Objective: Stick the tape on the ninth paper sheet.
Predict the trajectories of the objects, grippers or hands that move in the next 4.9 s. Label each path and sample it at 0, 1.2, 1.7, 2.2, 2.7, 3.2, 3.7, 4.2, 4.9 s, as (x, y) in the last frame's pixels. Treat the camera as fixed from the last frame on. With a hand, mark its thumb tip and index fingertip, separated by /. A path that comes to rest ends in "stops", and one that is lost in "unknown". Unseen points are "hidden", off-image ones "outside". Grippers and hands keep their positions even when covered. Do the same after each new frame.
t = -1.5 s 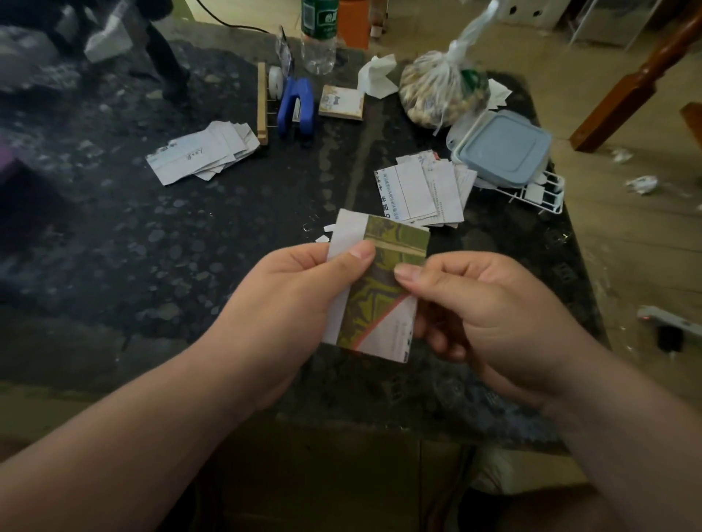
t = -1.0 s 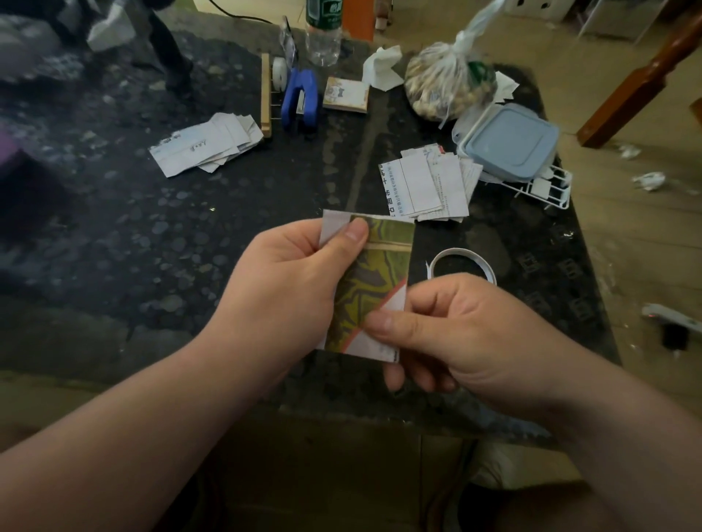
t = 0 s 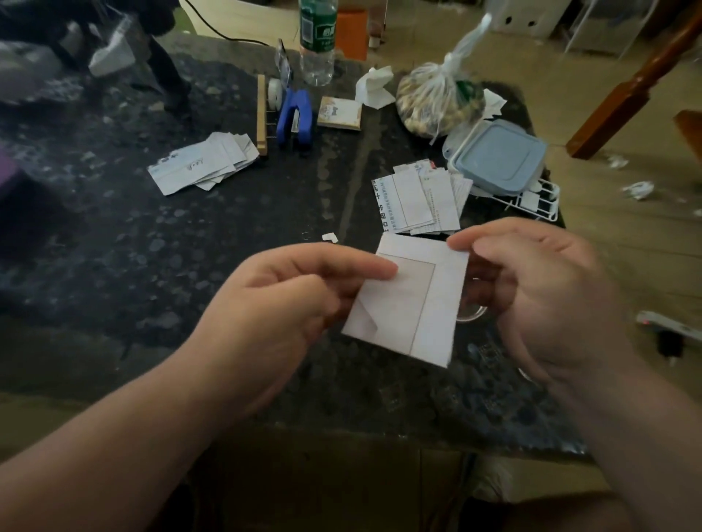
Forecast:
folded paper with green pattern and white back: (408, 298) (397, 203) stops
white tape roll: (469, 302) (469, 302) (421, 291) hidden (446, 463) (440, 343) (447, 352) (399, 354) (422, 310)
left hand: (339, 316)/(389, 284) (350, 262)/(326, 310) (349, 231)/(345, 308) (420, 313)/(416, 234) (381, 288)/(405, 258) (393, 272)/(419, 252) (408, 259)/(418, 261) (384, 257)/(396, 271) (333, 242)/(349, 252)
right hand: (469, 241)/(449, 247) (449, 212)/(460, 216) (412, 290)/(424, 296) (410, 336)/(425, 342) (393, 283)/(395, 233) (408, 254)/(387, 266) (409, 261)/(384, 276) (378, 273)/(371, 289) (404, 308)/(435, 204)

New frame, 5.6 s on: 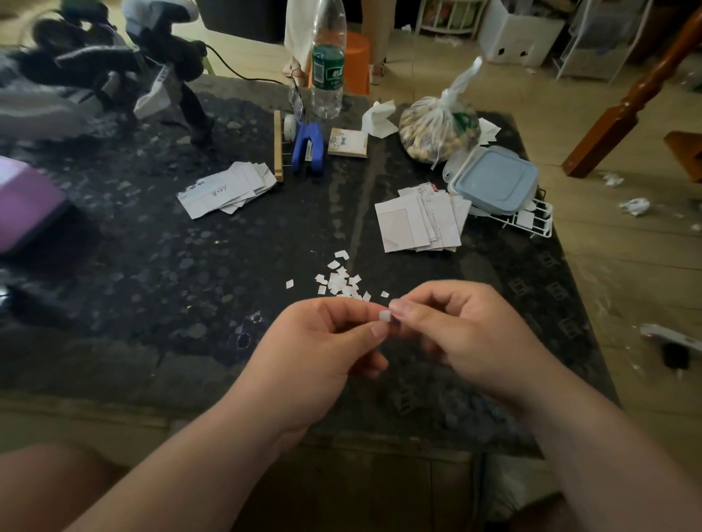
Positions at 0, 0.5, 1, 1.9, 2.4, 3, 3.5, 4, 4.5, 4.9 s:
small white piece of tape: (385, 316) (391, 325) (422, 303) (415, 288) (433, 291) (429, 298) (433, 305) (432, 304) (430, 306) (422, 302)
left hand: (383, 326)/(399, 325) (399, 340)/(413, 334) (361, 362)/(434, 329) (372, 376)/(428, 280) (390, 378)/(449, 286) (389, 386)/(449, 292) (391, 385)/(456, 314) (391, 380)/(450, 305) (386, 371)/(452, 291) (385, 359)/(440, 309)
right hand: (387, 303)/(388, 320) (390, 317)/(400, 338) (417, 284)/(416, 324) (439, 302)/(440, 326) (435, 304)/(424, 318) (423, 304)/(418, 325) (435, 310)/(431, 325) (437, 305)/(428, 322) (436, 308)/(425, 324) (427, 307)/(421, 322)

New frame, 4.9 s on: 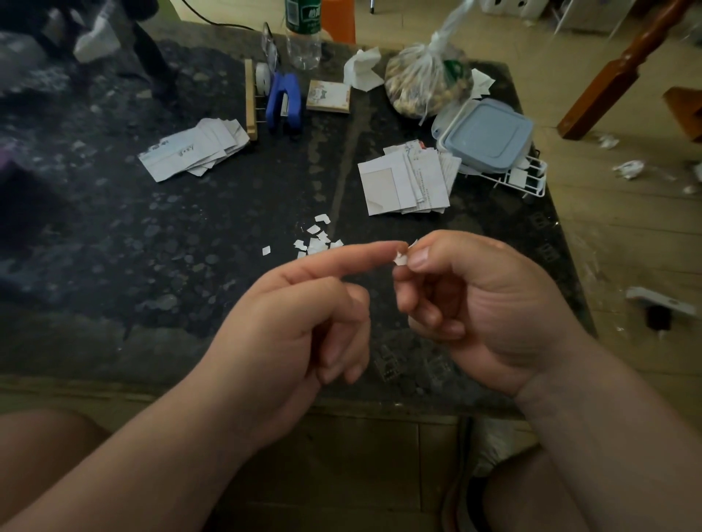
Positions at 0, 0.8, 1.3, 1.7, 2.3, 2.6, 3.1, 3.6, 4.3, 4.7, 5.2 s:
folded paper with red and black Chinese print: (179, 154) (179, 154) (179, 154) (179, 154) (165, 155) (153, 152) (196, 165) (197, 169) (371, 322) (418, 325) (432, 336)
small white piece of tape: (400, 259) (331, 268) hidden hidden hidden hidden hidden hidden hidden hidden hidden
left hand: (358, 323)/(420, 266) (236, 218)/(265, 232) (189, 268)/(208, 266) (115, 189)/(140, 193) (57, 164)/(87, 163) (53, 159)/(79, 158) (78, 154)/(101, 148) (45, 157)/(60, 150) (331, 277)/(319, 241) (338, 282)/(363, 251) (343, 297)/(365, 261)
right hand: (406, 266)/(399, 281) (339, 272)/(328, 275) (319, 267)/(314, 243) (189, 185)/(204, 169) (175, 160)/(192, 162) (162, 153)/(169, 154) (201, 172)/(218, 186) (203, 161)/(209, 183) (349, 259)/(335, 278) (389, 255)/(377, 285) (393, 277)/(375, 299)

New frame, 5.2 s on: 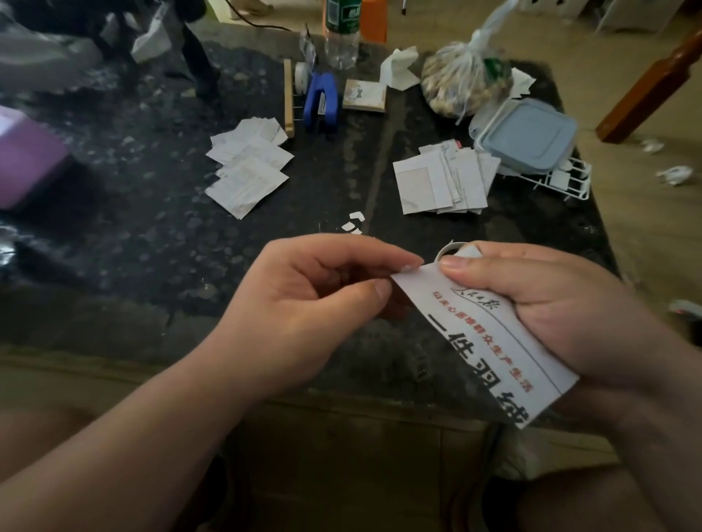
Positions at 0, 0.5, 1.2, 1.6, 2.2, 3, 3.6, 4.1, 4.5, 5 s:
white tape roll: (455, 256) (455, 256) (455, 256) (455, 256) (455, 256) (455, 256) (455, 256) (455, 256) (455, 262) (418, 266)
folded paper with red and black Chinese print: (483, 335) (477, 342) (486, 342) (411, 241) (384, 292) (420, 329) (400, 295) (410, 353) (408, 345) (408, 345)
left hand: (394, 290)/(417, 256) (399, 301)/(410, 266) (399, 292)/(409, 278) (364, 260)/(369, 290) (378, 283)/(372, 304) (388, 262)/(405, 304) (380, 278)/(386, 300) (366, 266)/(335, 291) (358, 234)/(369, 239) (393, 243)/(389, 211)
right hand: (445, 273)/(421, 295) (432, 279)/(413, 294) (433, 263)/(443, 301) (500, 204)/(459, 210) (389, 285)/(389, 283) (421, 258)/(415, 273) (417, 278)/(407, 289) (408, 329)/(411, 325) (426, 271)/(441, 277) (414, 313)/(429, 309)

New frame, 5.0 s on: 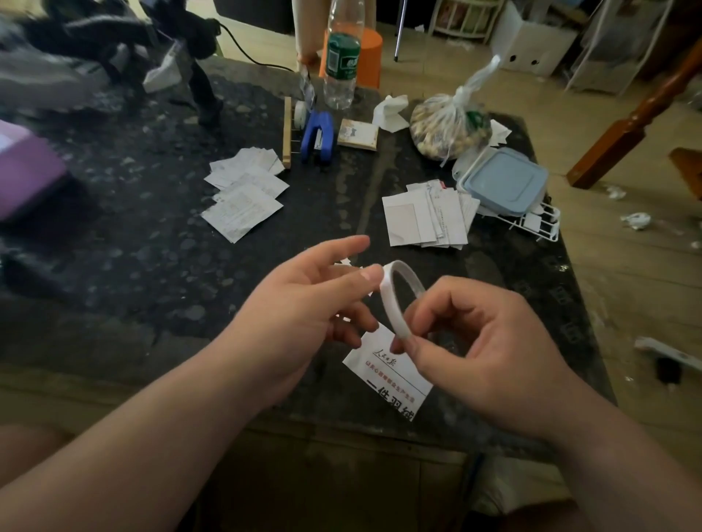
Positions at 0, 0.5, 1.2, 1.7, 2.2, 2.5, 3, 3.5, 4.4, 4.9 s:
white tape roll: (404, 302) (420, 300) (411, 332) (412, 331) (409, 269) (437, 278) (459, 290) (459, 298) (461, 320) hidden
small white piece of tape: hidden hidden hidden hidden hidden (359, 244) (369, 273) (393, 293) (422, 277) (435, 283)
left hand: (381, 277)/(378, 246) (402, 293)/(400, 283) (404, 287)/(417, 279) (397, 263)/(410, 275) (372, 238)/(362, 252) (358, 243)/(365, 249) (380, 281)/(378, 294) (399, 303)/(402, 318) (388, 306)/(427, 285) (361, 241)/(443, 291)
right hand: (398, 342)/(411, 339) (397, 308)/(408, 267) (405, 280)/(375, 300) (398, 271)/(381, 297) (358, 283)/(371, 318) (426, 276)/(426, 290) (441, 287)/(470, 228) (422, 276)/(421, 290) (441, 276)/(444, 293) (433, 288)/(429, 301)

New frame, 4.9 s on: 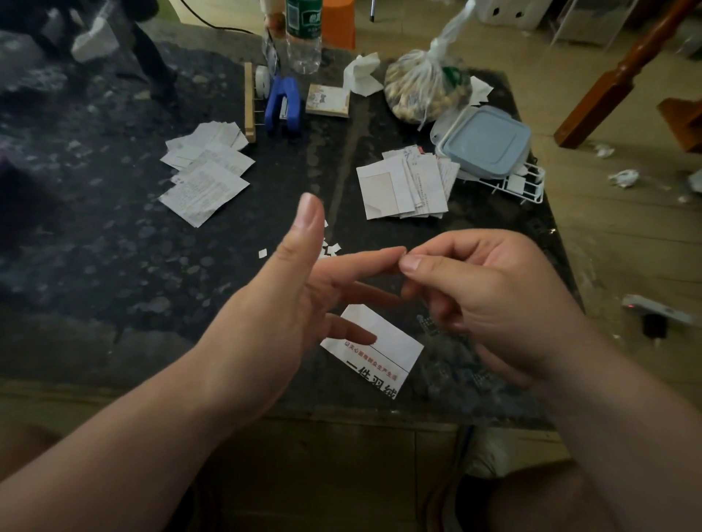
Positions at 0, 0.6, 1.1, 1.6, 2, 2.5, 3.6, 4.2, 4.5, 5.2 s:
small white piece of tape: (401, 255) (400, 255) (402, 257) (402, 252) (402, 248) (402, 247) (392, 251) (343, 244) (319, 268) hidden
left hand: (309, 212)/(413, 263) (312, 215)/(408, 260) (318, 220)/(408, 263) (312, 213)/(405, 257) (304, 208)/(405, 250) (307, 208)/(403, 247) (325, 216)/(405, 256) (265, 210)/(352, 243) (227, 217)/(240, 235) (211, 228)/(244, 254)
right hand: (403, 260)/(397, 275) (398, 261)/(394, 274) (399, 261)/(394, 277) (404, 262)/(397, 274) (404, 261)/(398, 269) (402, 257)/(392, 270) (397, 260)/(393, 268) (345, 246)/(347, 263) (324, 267)/(324, 276) (339, 258)/(344, 255)

